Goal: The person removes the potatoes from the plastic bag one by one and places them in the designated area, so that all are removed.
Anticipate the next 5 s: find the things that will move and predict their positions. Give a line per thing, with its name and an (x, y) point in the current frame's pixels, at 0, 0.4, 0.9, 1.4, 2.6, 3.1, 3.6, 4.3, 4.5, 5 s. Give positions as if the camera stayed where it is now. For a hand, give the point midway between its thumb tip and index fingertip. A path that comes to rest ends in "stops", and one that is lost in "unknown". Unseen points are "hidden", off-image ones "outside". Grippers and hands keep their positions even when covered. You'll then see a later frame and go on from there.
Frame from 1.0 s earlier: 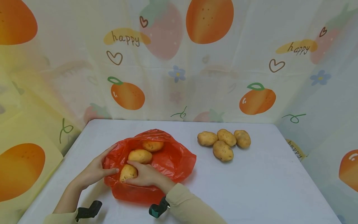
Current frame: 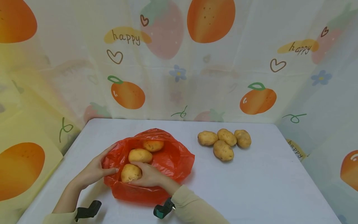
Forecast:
speckled yellow potato: (131, 174) (135, 173) (143, 169) (148, 164) (163, 156) (176, 150) (190, 147) (214, 145) (221, 145) (234, 150)
right hand: (126, 171) (130, 171) (137, 168) (143, 163) (159, 152) (174, 147) (188, 143) (213, 141) (219, 142) (233, 145)

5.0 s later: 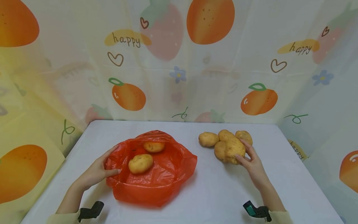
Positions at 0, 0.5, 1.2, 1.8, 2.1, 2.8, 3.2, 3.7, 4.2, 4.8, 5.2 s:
speckled yellow potato: (235, 151) (243, 152) (245, 156) stops
right hand: (234, 146) (243, 148) (245, 152) (244, 153) (244, 152) (244, 151) (245, 148) (243, 145) (232, 145) (216, 147) (202, 147)

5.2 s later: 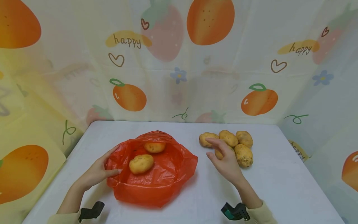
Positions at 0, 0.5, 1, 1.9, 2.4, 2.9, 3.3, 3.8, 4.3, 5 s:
right hand: (203, 147) (185, 149) (170, 154) (149, 146) (145, 144) (142, 146) (139, 151) (139, 155) (138, 158) (138, 161)

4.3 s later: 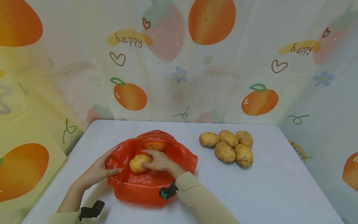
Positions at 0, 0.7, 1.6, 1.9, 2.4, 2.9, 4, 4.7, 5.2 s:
smooth oval yellow potato: (141, 164) (141, 164) (141, 165) (141, 165) (141, 162) (142, 161) (154, 159) (174, 155) (191, 151)
right hand: (138, 157) (138, 160) (137, 162) (137, 161) (137, 159) (137, 157) (150, 155) (171, 153) (189, 148)

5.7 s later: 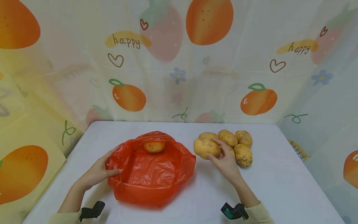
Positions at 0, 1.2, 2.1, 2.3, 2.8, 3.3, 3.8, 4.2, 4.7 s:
smooth oval yellow potato: (207, 148) (221, 161) (222, 169) stops
right hand: (205, 146) (218, 159) (219, 167) (219, 167) (219, 167) (221, 166) (221, 166) (222, 166) (226, 164)

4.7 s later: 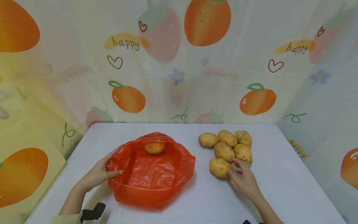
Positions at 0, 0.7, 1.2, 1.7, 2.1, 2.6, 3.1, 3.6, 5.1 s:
right hand: (226, 165) (221, 161) (211, 158) (200, 154) (189, 150) (176, 147) (166, 144) (158, 142) (154, 146)

